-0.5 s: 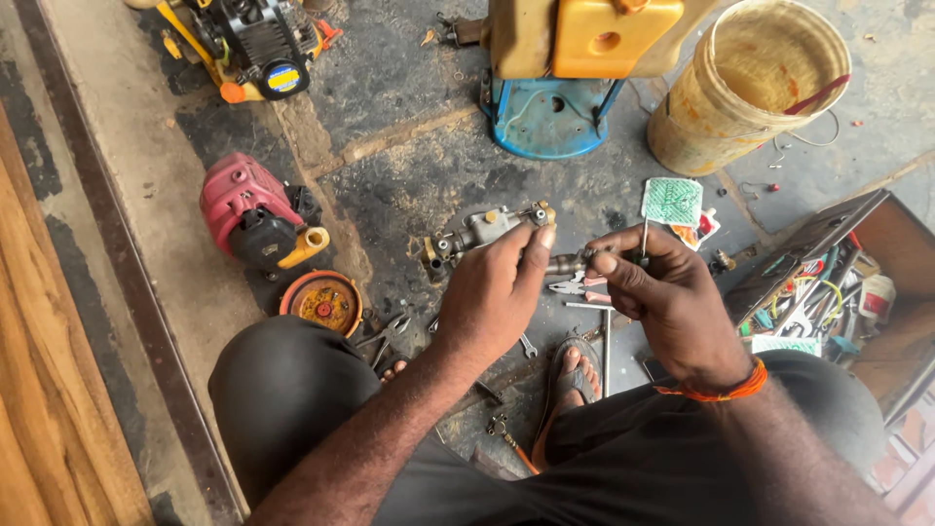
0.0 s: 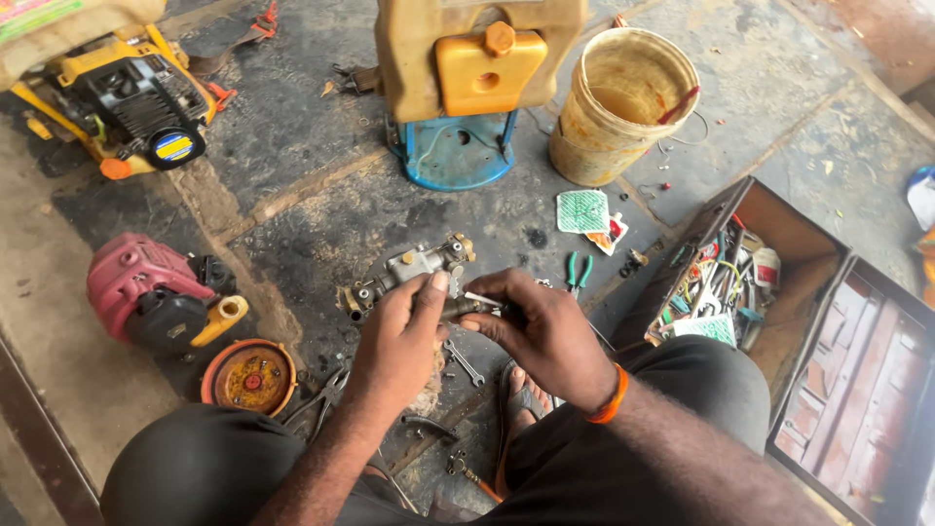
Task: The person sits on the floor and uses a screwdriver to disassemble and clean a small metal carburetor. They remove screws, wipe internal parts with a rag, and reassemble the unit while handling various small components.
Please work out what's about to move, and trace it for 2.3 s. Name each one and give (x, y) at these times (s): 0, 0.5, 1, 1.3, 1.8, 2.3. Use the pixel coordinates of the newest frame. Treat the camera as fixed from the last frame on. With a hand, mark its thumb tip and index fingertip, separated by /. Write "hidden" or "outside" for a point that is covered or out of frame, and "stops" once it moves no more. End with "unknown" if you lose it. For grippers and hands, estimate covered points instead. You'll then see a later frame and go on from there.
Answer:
small cylindrical metal part: (457, 307) (444, 330) (438, 351) (430, 344) (449, 323) (469, 320)
small dark-handled screwdriver: (491, 302) (465, 321) (459, 341) (448, 329) (482, 318) (512, 309)
dirty beige rag: (430, 386) (418, 416) (405, 435) (404, 425) hidden hidden
left hand: (438, 281)/(451, 294) (438, 293)/(456, 328) (438, 317)/(447, 355) (428, 307)/(442, 349) (434, 308)/(433, 325) (444, 294)/(441, 314)
right hand: (470, 329)/(478, 289) (452, 343)/(486, 325) (444, 372)/(476, 336) (437, 347)/(461, 331) (456, 309)/(452, 326) (520, 271)/(494, 313)

